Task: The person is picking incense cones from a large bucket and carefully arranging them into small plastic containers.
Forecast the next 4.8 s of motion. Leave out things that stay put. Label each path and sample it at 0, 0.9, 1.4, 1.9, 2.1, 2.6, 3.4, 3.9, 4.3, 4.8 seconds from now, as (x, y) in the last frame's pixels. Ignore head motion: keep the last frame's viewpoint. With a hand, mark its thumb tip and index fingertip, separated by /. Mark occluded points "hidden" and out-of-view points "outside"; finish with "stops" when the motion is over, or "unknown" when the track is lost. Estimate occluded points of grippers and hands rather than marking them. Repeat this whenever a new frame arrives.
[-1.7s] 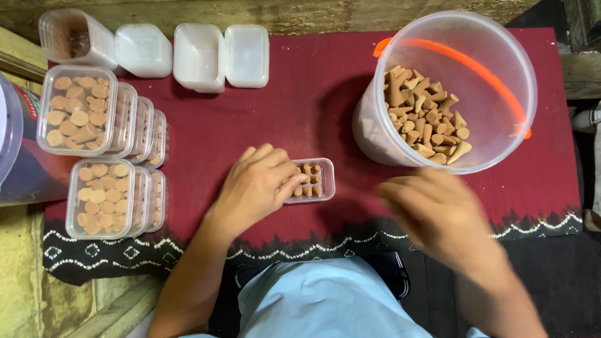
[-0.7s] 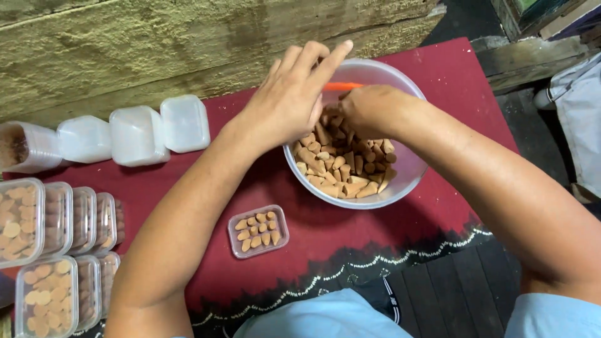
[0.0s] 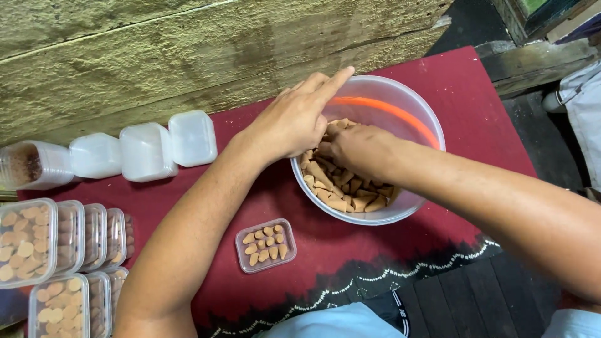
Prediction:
brown incense cone: hidden hidden (400, 117) (396, 150) (395, 166) (390, 217) (293, 237) (284, 243) hidden hidden
brown incense cone: hidden hidden hidden hidden hidden (220, 222) (279, 230) hidden hidden hidden
left hand: (318, 116)/(349, 69) (321, 117)/(352, 69) (362, 147)/(361, 150) (368, 143)/(365, 140) (346, 129)/(351, 130) (226, 229)/(225, 213) (279, 237)/(280, 227) (277, 235)/(275, 230) (273, 232)/(272, 232) (271, 233)/(269, 235)
right hand: (333, 152)/(343, 145) (370, 141)/(361, 130) (408, 124)/(413, 116) (404, 120)/(409, 118) (408, 121)/(412, 111) (390, 216)/(369, 207) (293, 242)/(291, 232) (287, 247)/(285, 241) (288, 239)/(289, 238) (293, 239)/(294, 234)

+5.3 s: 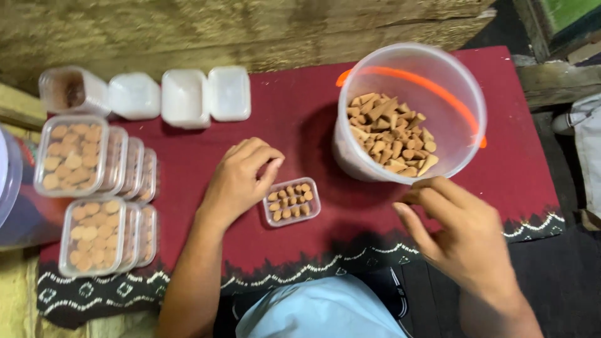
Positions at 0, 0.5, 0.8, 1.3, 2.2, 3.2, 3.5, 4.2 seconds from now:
left hand: (275, 161)/(277, 165) (388, 98)/(383, 104) (372, 114)/(368, 115) (371, 113)/(367, 116) (395, 96)/(385, 101) (357, 121)/(351, 126) (377, 107)/(369, 112) (306, 198)/(305, 190)
right hand: (398, 206)/(403, 207) (430, 114)/(435, 117) (434, 113)/(437, 121) (434, 115)/(437, 121) (434, 117)/(436, 120) (435, 122)/(438, 125) (436, 122)/(438, 124) (435, 115)/(438, 122)

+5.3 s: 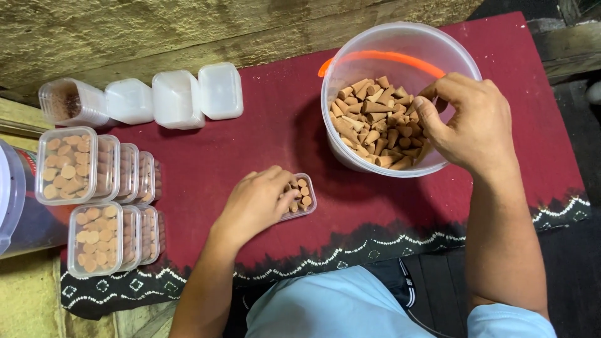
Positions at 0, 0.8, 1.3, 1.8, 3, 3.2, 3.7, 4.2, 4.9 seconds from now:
brown incense cone: hidden hidden hidden hidden hidden hidden (309, 98) (258, 201) hidden
left hand: (294, 193)/(288, 186) (311, 132)/(310, 122) (327, 111)/(319, 114) (332, 109)/(320, 114) (359, 103)/(351, 112) (362, 101)/(356, 104) (312, 103)/(319, 94) (257, 209)/(258, 202) (270, 204)/(268, 201)
right hand: (418, 99)/(425, 106) (372, 103)/(385, 111) (343, 113)/(355, 105) (368, 104)/(372, 92) (417, 114)/(421, 108) (415, 117)/(424, 110) (429, 109)/(417, 93) (287, 209)/(272, 200) (280, 204)/(281, 200)

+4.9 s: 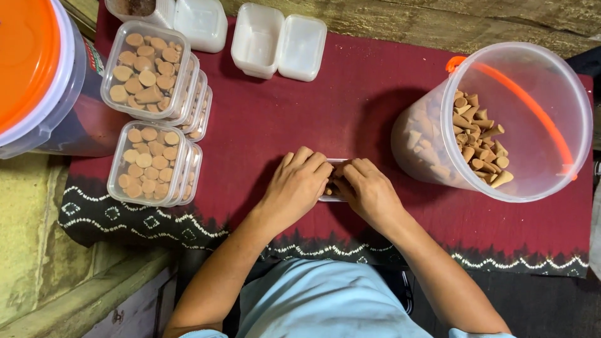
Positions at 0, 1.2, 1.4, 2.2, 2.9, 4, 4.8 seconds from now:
brown incense cone: hidden hidden hidden (504, 109) hidden (394, 186) (364, 169)
left hand: (325, 181)/(324, 177) (393, 124)/(385, 131) (487, 105)/(478, 102) (496, 106)/(500, 95) (478, 157)/(471, 161) (350, 182)/(351, 174) (344, 183)/(341, 180)
right hand: (336, 183)/(341, 180) (525, 138)/(518, 136) (488, 109)/(478, 101) (513, 118)/(517, 110) (537, 92)/(541, 98) (395, 191)/(395, 181) (364, 176)/(365, 171)

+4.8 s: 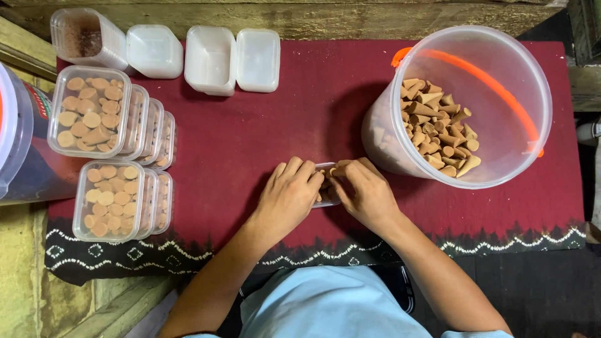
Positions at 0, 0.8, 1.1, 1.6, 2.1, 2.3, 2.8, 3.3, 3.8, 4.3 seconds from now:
left hand: (317, 189)/(313, 185) (312, 187)/(313, 184) (312, 186)/(310, 185) (321, 188)/(324, 182) (323, 187)/(323, 185) (323, 184)/(325, 183) (319, 184)/(327, 186) (313, 184)/(318, 179) (313, 184)/(309, 182) (311, 183)/(307, 183)
right hand: (333, 179)/(333, 175) (329, 182)/(332, 189) (325, 185)/(329, 182) (348, 172)/(347, 171) (332, 184)/(329, 169) (337, 182)/(330, 173) (339, 186)/(331, 174) (340, 184)/(333, 173) (330, 179)/(328, 168) (329, 181)/(329, 172)

